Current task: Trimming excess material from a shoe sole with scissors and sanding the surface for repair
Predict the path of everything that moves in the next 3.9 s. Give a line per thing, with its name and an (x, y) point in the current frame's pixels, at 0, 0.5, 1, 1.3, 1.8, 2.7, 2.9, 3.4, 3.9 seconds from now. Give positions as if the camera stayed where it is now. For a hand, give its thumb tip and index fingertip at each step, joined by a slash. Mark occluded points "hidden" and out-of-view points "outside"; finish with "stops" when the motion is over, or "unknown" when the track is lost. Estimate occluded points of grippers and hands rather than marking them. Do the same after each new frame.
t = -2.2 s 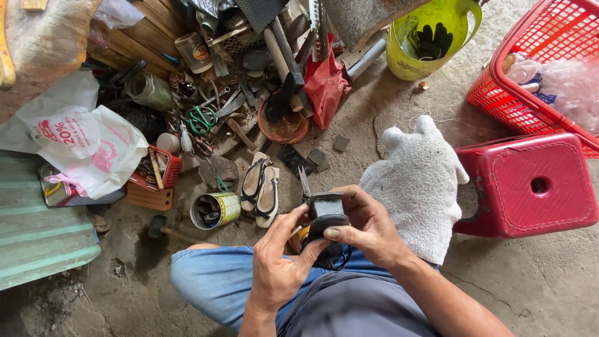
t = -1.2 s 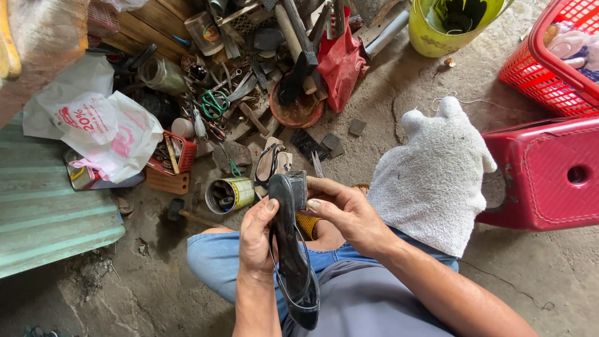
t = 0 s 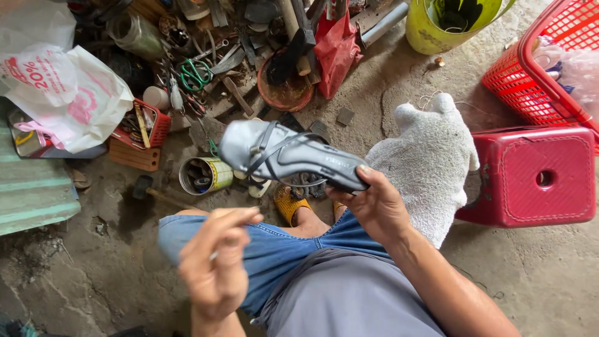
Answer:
black strappy heeled sandal: (292, 157) (294, 140) (304, 190) (314, 191) (295, 181) (347, 147) (343, 141) stops
dark square rubber heel piece: (338, 203) (346, 193) (354, 183) (338, 170) (342, 158) (443, 138) (443, 133) (440, 133) (438, 133)
large shears with black wrapped handles: (314, 184) (314, 184) (314, 184) (314, 184) (314, 184) (314, 184) (314, 184) (300, 126) (307, 140)
thin marking stick: (214, 255) (253, 232) (281, 216) (295, 208) (310, 174) (323, 145) (324, 149) (326, 161) (326, 161)
left hand: (234, 233)/(254, 215) (297, 212)/(303, 196) (321, 205)/(310, 175) (326, 206)/(303, 167) (303, 186)/(274, 157) (338, 135)/(324, 145) (330, 148)/(324, 149) (308, 180)/(307, 184) (315, 181)/(299, 187)
right hand: (359, 170)/(339, 160) (370, 170)/(347, 154) (330, 199)/(337, 177) (344, 188)/(328, 175) (357, 155)/(343, 162) (465, 132)/(450, 137) (459, 127)/(449, 135) (459, 125)/(446, 134) (460, 128)/(445, 137)

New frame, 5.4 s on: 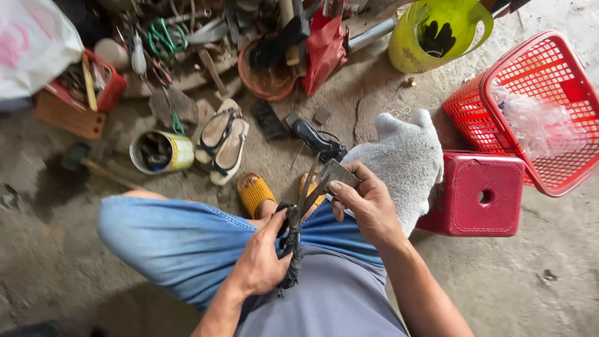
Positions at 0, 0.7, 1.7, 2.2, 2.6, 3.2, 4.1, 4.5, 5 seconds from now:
dark square rubber heel piece: (341, 178) (333, 185) (334, 187) (335, 195) (338, 197) (335, 200) (333, 200) (339, 199) (338, 201)
large shears with black wrapped handles: (298, 220) (307, 219) (309, 219) (309, 223) (310, 223) (309, 228) (312, 224) stops
left hand: (298, 248)/(290, 208) (301, 252)/(295, 207) (302, 252)/(297, 208) (303, 257)/(299, 211) (303, 257)/(299, 216) (300, 258)/(297, 216) (305, 252)/(297, 211) (296, 248)/(294, 236) (304, 244)/(303, 227)
right hand: (333, 185)/(336, 182) (329, 194)/(331, 188) (329, 195)/(333, 189) (329, 205)/(329, 206) (330, 204)/(333, 206) (327, 210)/(328, 212) (326, 209)/(328, 212) (325, 205)/(328, 205) (326, 209)/(330, 211)

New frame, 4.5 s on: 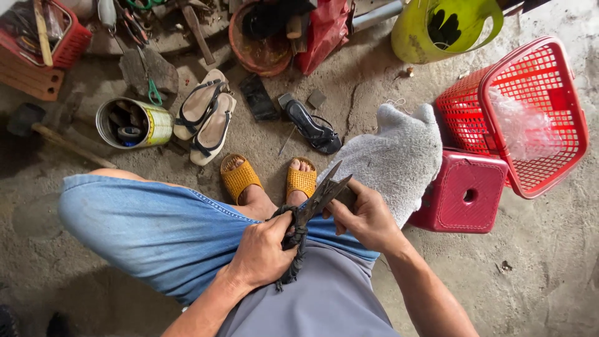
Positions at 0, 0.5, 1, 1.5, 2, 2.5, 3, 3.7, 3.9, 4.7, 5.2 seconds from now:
dark square rubber heel piece: (342, 196) (341, 199) (336, 198) (340, 200) (331, 204) (341, 205) (339, 205) (344, 196) (345, 197) (341, 196) (335, 193)
left hand: (290, 243)/(289, 230) (298, 239)/(298, 221) (299, 245)/(297, 210) (292, 242)/(293, 231) (298, 247)/(294, 204) (294, 234)/(292, 231) (304, 242)/(301, 206) (301, 237)/(304, 218) (299, 240)/(295, 229) (299, 232)/(296, 224) (300, 244)/(298, 200)
right hand: (327, 201)/(329, 201) (328, 206)/(331, 208) (331, 210)/(331, 212) (326, 207)/(331, 208) (325, 215)/(326, 217) (328, 211)/(330, 213) (329, 213)/(334, 220) (330, 204)/(334, 205) (329, 204)/(331, 206) (329, 204)/(328, 204) (329, 199)/(331, 203)

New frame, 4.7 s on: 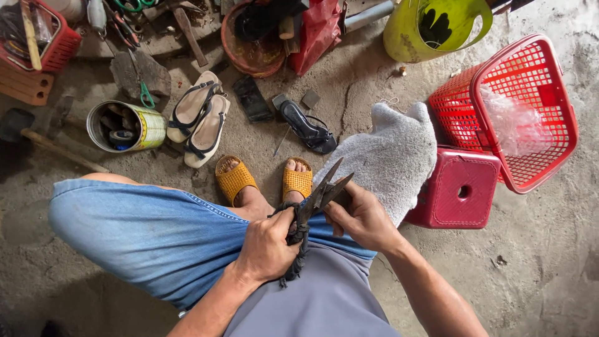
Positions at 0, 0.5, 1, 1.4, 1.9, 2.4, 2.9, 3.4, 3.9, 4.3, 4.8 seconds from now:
left hand: (297, 233)/(293, 224) (298, 244)/(295, 200) (296, 235)/(297, 208) (299, 245)/(297, 205) (299, 236)/(301, 206) (298, 241)/(297, 205) (298, 238)/(299, 204) (295, 240)/(299, 218) (298, 242)/(299, 203) (295, 242)/(299, 222) (298, 242)/(301, 219)
right hand: (326, 204)/(325, 203) (326, 199)/(328, 202) (322, 210)/(325, 208) (328, 207)/(330, 214) (327, 211)/(330, 213) (329, 208)/(330, 216) (326, 211)/(327, 213) (328, 209)/(325, 209) (327, 201)/(322, 202) (330, 207)/(322, 204) (330, 209)/(324, 208)

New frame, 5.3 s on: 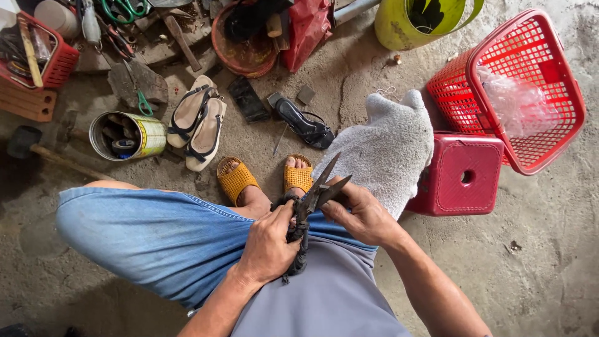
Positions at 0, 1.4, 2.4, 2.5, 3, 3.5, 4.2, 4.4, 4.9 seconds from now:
dark square rubber heel piece: (335, 196) (330, 198) (320, 159) (321, 153) (318, 140) (341, 117) (329, 122) (325, 126) (316, 127)
large shears with black wrapped handles: (305, 206) (304, 208) (300, 194) (300, 191) (278, 182) (241, 130) (203, 121) (203, 116) (57, 122)
left hand: (297, 232)/(295, 202) (296, 238)/(294, 200) (296, 214)/(291, 174) (297, 207)/(292, 169) (277, 191)/(273, 174) (240, 139)/(227, 126) (204, 139)/(196, 130) (210, 142)/(195, 126) (10, 158)/outside
right hand: (324, 203)/(326, 206) (322, 205)/(319, 208) (316, 163)/(315, 169) (317, 156)/(318, 163) (312, 146)/(313, 144) (357, 110)/(331, 101) (349, 116)/(317, 101) (352, 114)/(312, 106) (340, 113)/(304, 113)

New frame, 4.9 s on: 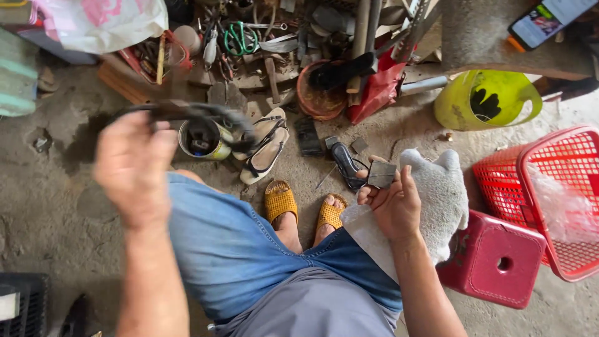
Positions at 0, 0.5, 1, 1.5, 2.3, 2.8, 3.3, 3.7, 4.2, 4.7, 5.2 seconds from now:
black strappy heeled sandal: (346, 164) (346, 164) (346, 164) (346, 164) (346, 164) (346, 164) (350, 165) (370, 187) (363, 251) (375, 269) (371, 269)
dark square rubber heel piece: (381, 174) (384, 180) (398, 238) (396, 279) (444, 260) (451, 250) (449, 252) (436, 235) (405, 240) (416, 248) (409, 248)
large shears with black wrapped handles: (183, 114) (158, 176) (202, 140) (202, 134) (206, 127) stops
left hand: (167, 131)/(143, 114) (152, 190)/(142, 182) (196, 149)/(192, 142) (218, 163)/(214, 152) (307, 144)/(301, 129) (347, 176)/(339, 174) (344, 164)/(341, 168) (365, 167)/(370, 166) (388, 252)/(380, 220) (395, 280)/(386, 226) (392, 268)/(385, 223)
right hand: (407, 168)/(372, 159) (412, 172)/(376, 167) (428, 241)/(394, 224) (429, 286)/(385, 265) (465, 268)/(439, 243) (470, 257)/(454, 248) (466, 259)/(450, 251) (445, 244)/(435, 218) (422, 251)/(401, 220) (422, 267)/(411, 246) (408, 270)/(406, 243)

